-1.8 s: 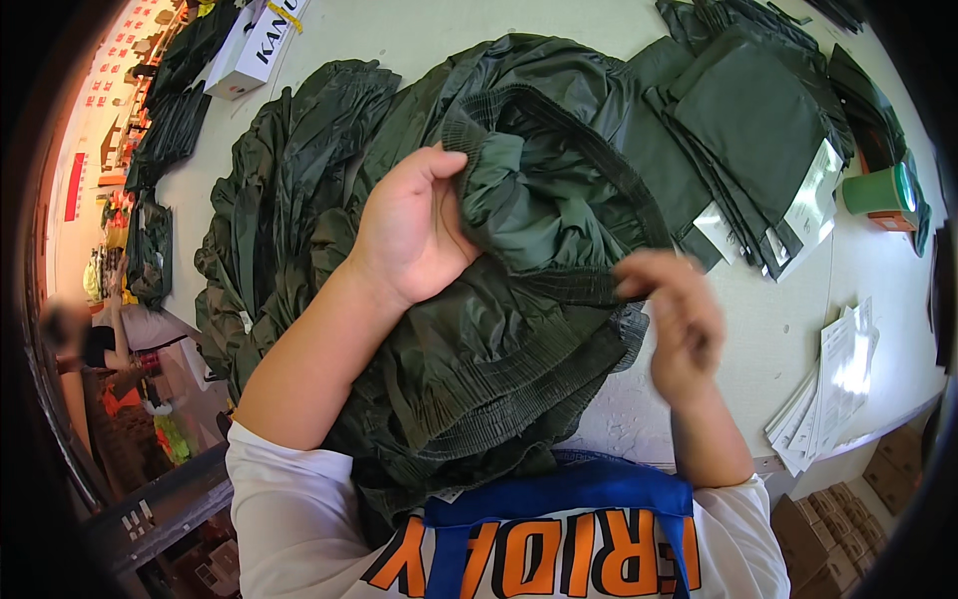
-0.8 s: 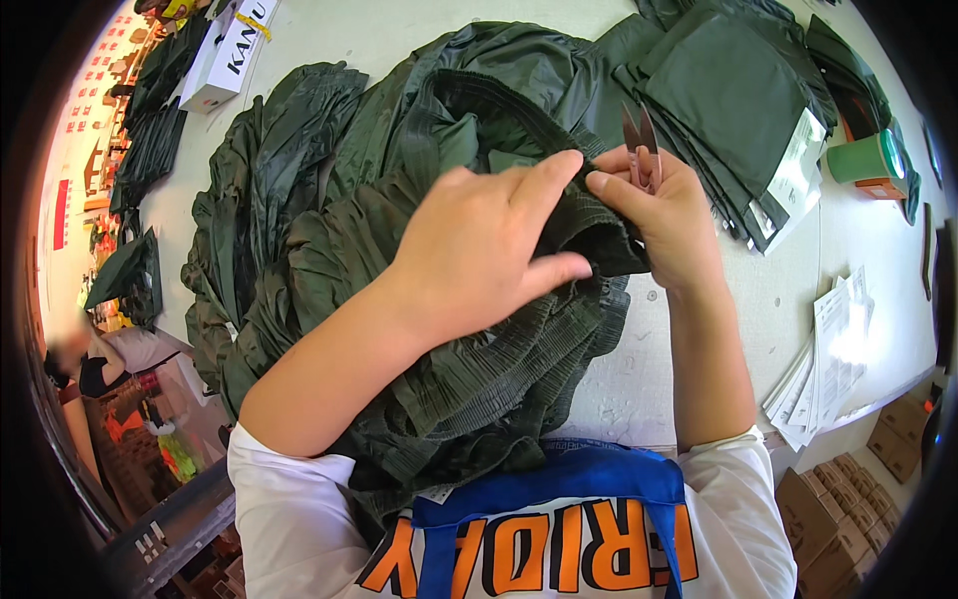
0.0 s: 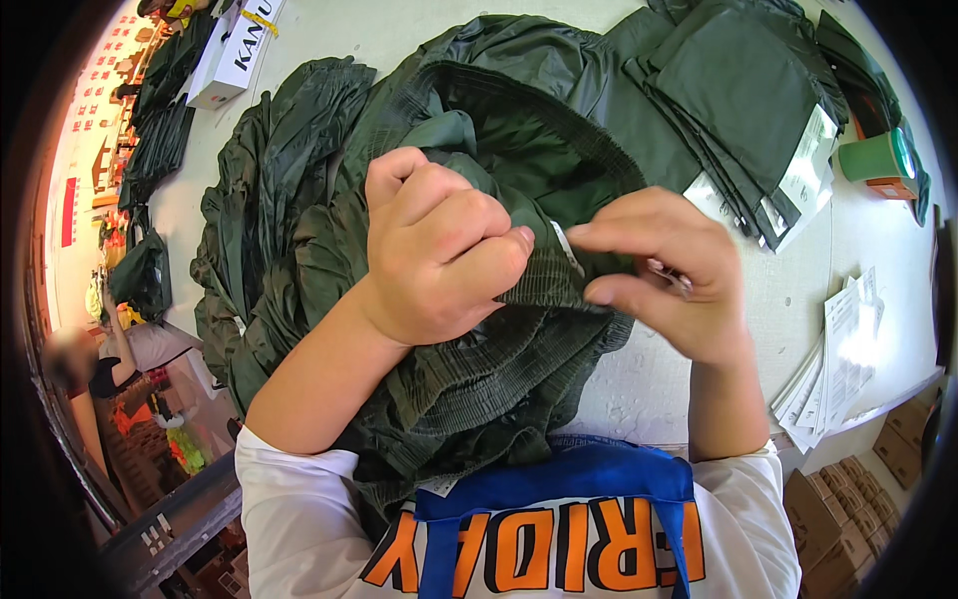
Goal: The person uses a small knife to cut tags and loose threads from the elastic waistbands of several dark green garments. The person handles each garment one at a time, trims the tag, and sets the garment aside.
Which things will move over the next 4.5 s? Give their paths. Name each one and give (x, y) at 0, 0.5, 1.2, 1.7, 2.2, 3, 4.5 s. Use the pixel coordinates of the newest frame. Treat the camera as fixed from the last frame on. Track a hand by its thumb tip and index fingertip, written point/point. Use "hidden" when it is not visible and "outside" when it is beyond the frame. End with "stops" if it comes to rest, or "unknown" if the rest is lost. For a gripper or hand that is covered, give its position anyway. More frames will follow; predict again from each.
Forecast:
small metal thread snips: (669, 276) (671, 235) (655, 262) (685, 170) (645, 353) (618, 247) (493, 321)
dark green elastic-waist garment: (509, 202) (506, 205) (510, 198) (506, 214) (487, 217) (489, 214) (436, 375)
left hand: (518, 242)/(502, 252) (528, 285)/(522, 266) (537, 265)/(556, 243) (511, 218)/(527, 186) (500, 258)/(480, 277) (502, 298)/(473, 329) (385, 142)/(349, 96)
right hand: (598, 275)/(595, 229) (596, 235)/(601, 229) (641, 258)/(641, 238) (641, 192)/(646, 178) (630, 313)/(628, 306) (614, 258)/(615, 240) (502, 291)/(506, 281)

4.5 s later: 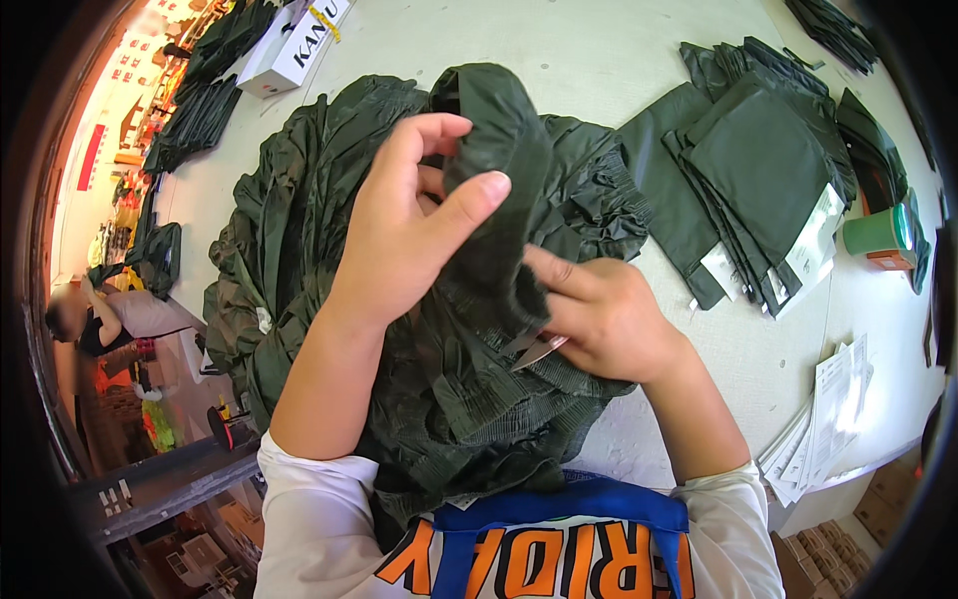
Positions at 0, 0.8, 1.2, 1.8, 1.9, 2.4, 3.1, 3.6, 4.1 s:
small metal thread snips: (539, 349) (494, 166) (491, 166) (463, 293) (463, 300) (470, 207) (455, 298) (470, 299) (449, 314)
dark green elastic-waist garment: (486, 202) (411, 264) (408, 268) (377, 290) (375, 290) (381, 290) (392, 288) stops
left hand: (492, 180)/(456, 129) (356, 322)/(360, 243) (335, 287)/(285, 237) (389, 310)/(358, 313) (396, 311)/(354, 313) (389, 308)/(356, 321) (390, 308)/(361, 325) stops
right hand: (549, 325)/(557, 317) (481, 201)/(464, 149) (458, 205)/(451, 187) (439, 328)/(390, 306) (427, 333)/(381, 314) (424, 258)/(425, 218) (459, 324)/(454, 279) (471, 329)/(463, 278) (453, 341)/(446, 296)

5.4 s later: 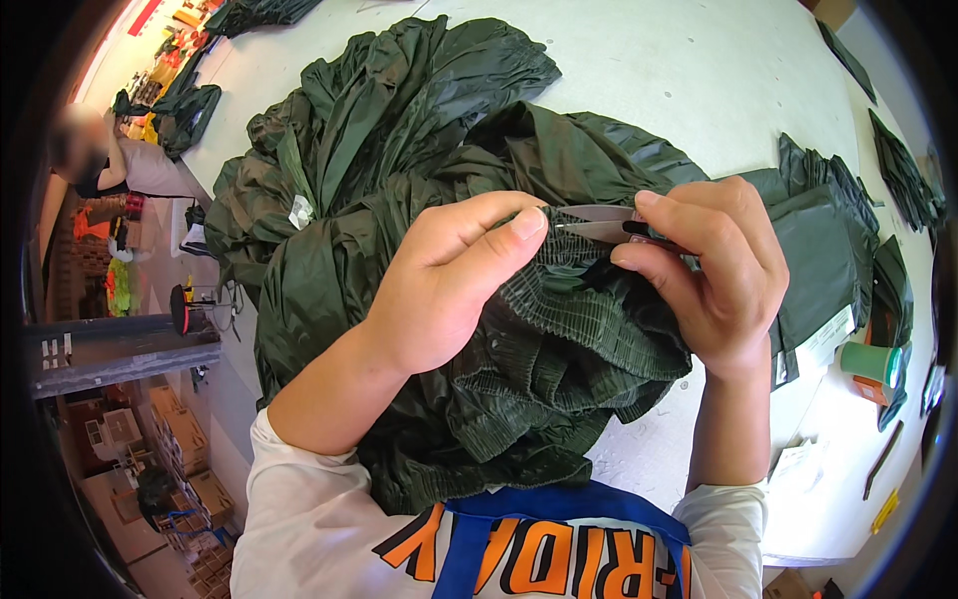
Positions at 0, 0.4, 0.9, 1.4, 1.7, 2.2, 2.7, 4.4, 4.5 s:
small metal thread snips: (617, 225) (639, 249) (621, 244) (634, 257) (624, 257) (624, 254) (640, 254) (632, 274) (618, 294)
dark green elastic-waist garment: (561, 247) (551, 241) (559, 245) (554, 237) (553, 238) (554, 237) (564, 239) (568, 294) (546, 292)
left hand: (530, 213)/(550, 247) (529, 201)/(533, 257) (526, 222)/(561, 232) (538, 205)/(568, 241) (545, 207)/(559, 253) (551, 213)/(559, 251) (550, 212)/(562, 248) (394, 435)/(439, 387) (417, 392)/(455, 342)
right hand: (623, 255)/(652, 211) (633, 277)/(665, 228) (618, 275)/(645, 229) (631, 289)/(658, 237) (620, 291)/(645, 244) (619, 286)/(647, 239) (624, 285)/(656, 242) (617, 276)/(601, 266) (601, 294)/(589, 279)

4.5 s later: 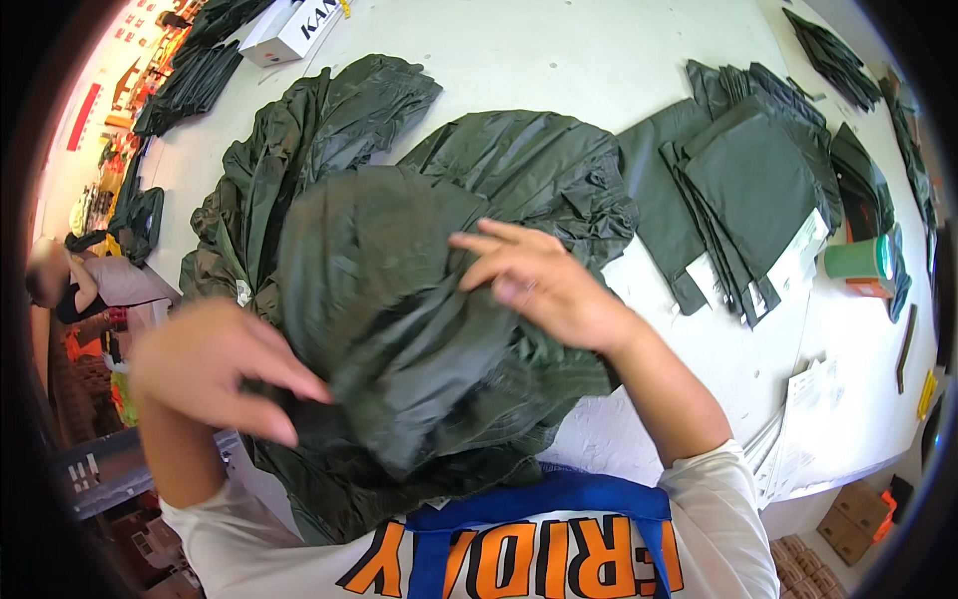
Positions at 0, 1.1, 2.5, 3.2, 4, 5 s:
small metal thread snips: (512, 288) (611, 242) (584, 194) (551, 204) (548, 195) (561, 184)
dark green elastic-waist garment: (404, 314) (423, 385) stops
dark green elastic-waist garment: (479, 154) (488, 213) (483, 241) (485, 242) stops
left hand: (313, 429)/(344, 379) (482, 289)/(461, 249) (470, 176)/(479, 160) (464, 172)/(464, 160) (471, 178)/(471, 167) (478, 191)/(477, 174)
right hand: (493, 294)/(479, 282) (532, 258)/(550, 193) (568, 211)/(590, 172) (534, 224)/(561, 192) (536, 215)/(563, 185) (556, 201)/(583, 164)

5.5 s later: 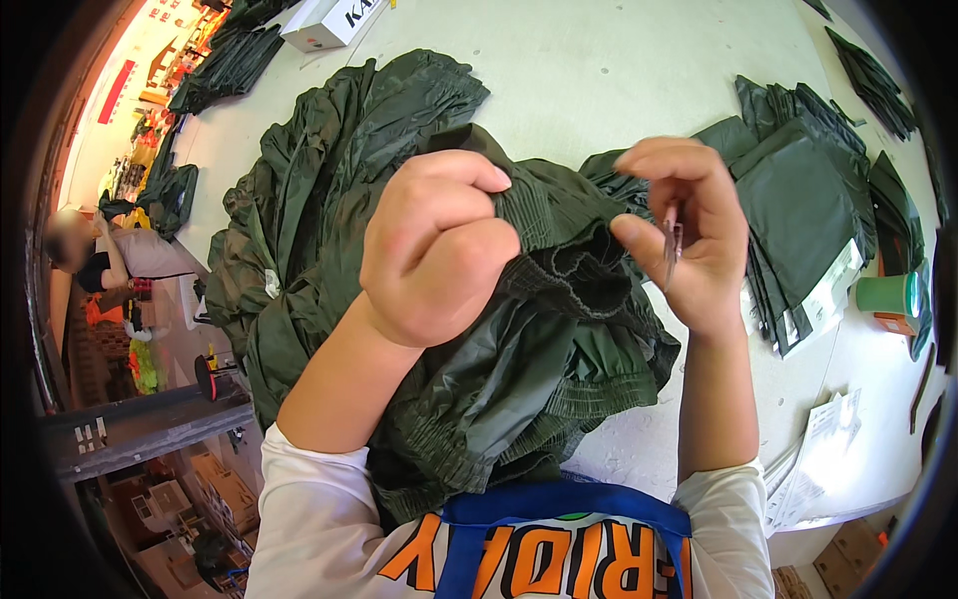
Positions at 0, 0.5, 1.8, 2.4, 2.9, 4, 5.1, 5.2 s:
small metal thread snips: (672, 243) (602, 290) (604, 217) (597, 237) (612, 237) (617, 359) (734, 296) (688, 262)
dark green elastic-waist garment: (546, 247) (515, 246) (537, 257) (542, 258) (540, 257) (542, 303) (534, 332) (534, 332)
dark green elastic-waist garment: (614, 172) (614, 172) (614, 172) (614, 172) (614, 172) (618, 223) (622, 271) (614, 273)
left hand: (499, 217)/(501, 235) (511, 228)/(475, 223) (525, 237)/(495, 231) (528, 237)/(499, 234) (529, 238)/(500, 236) (566, 214)/(562, 194) (587, 236)/(595, 225) (591, 235)/(597, 224)
right hand: (610, 230)/(639, 179) (556, 233)/(550, 226) (599, 244)/(615, 206) (592, 263)/(606, 220) (595, 266)/(612, 229) (587, 322)/(576, 282) (683, 266)/(667, 246) (661, 252)/(655, 227)

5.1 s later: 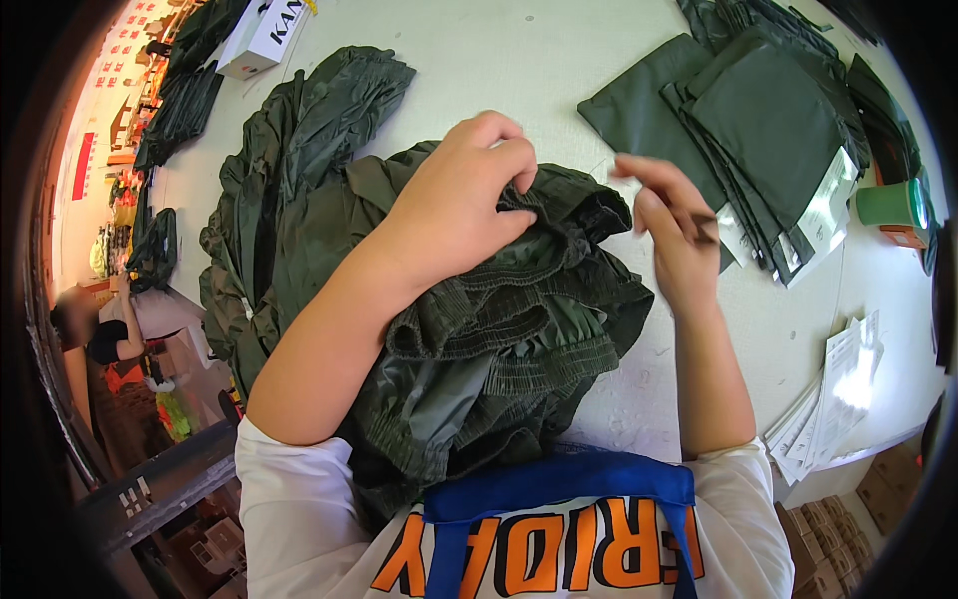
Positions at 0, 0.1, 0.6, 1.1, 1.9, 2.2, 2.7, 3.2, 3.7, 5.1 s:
small metal thread snips: (700, 228) (646, 198) (644, 168) (634, 144) (620, 191) (619, 198) (600, 202) (610, 200) (586, 195) (592, 178)
dark green elastic-waist garment: (557, 225) (556, 227) (536, 226) (534, 232) stops
left hand: (513, 195)/(515, 182) (516, 193)/(518, 180) (526, 166)/(528, 156) (532, 185)/(515, 162) (521, 202)/(517, 163) (518, 202)/(516, 166) (522, 202)/(525, 165) (520, 201)/(522, 163) (522, 206)/(525, 165) (523, 213)/(529, 163)
right hand: (631, 204)/(607, 185) (612, 193)/(599, 167) (587, 178)/(576, 177) (582, 153)/(575, 142) (591, 201)/(603, 177) (566, 199)/(582, 193) (563, 185)/(575, 188) (598, 215)/(616, 192) (577, 209)/(597, 186) (583, 192)/(598, 170)

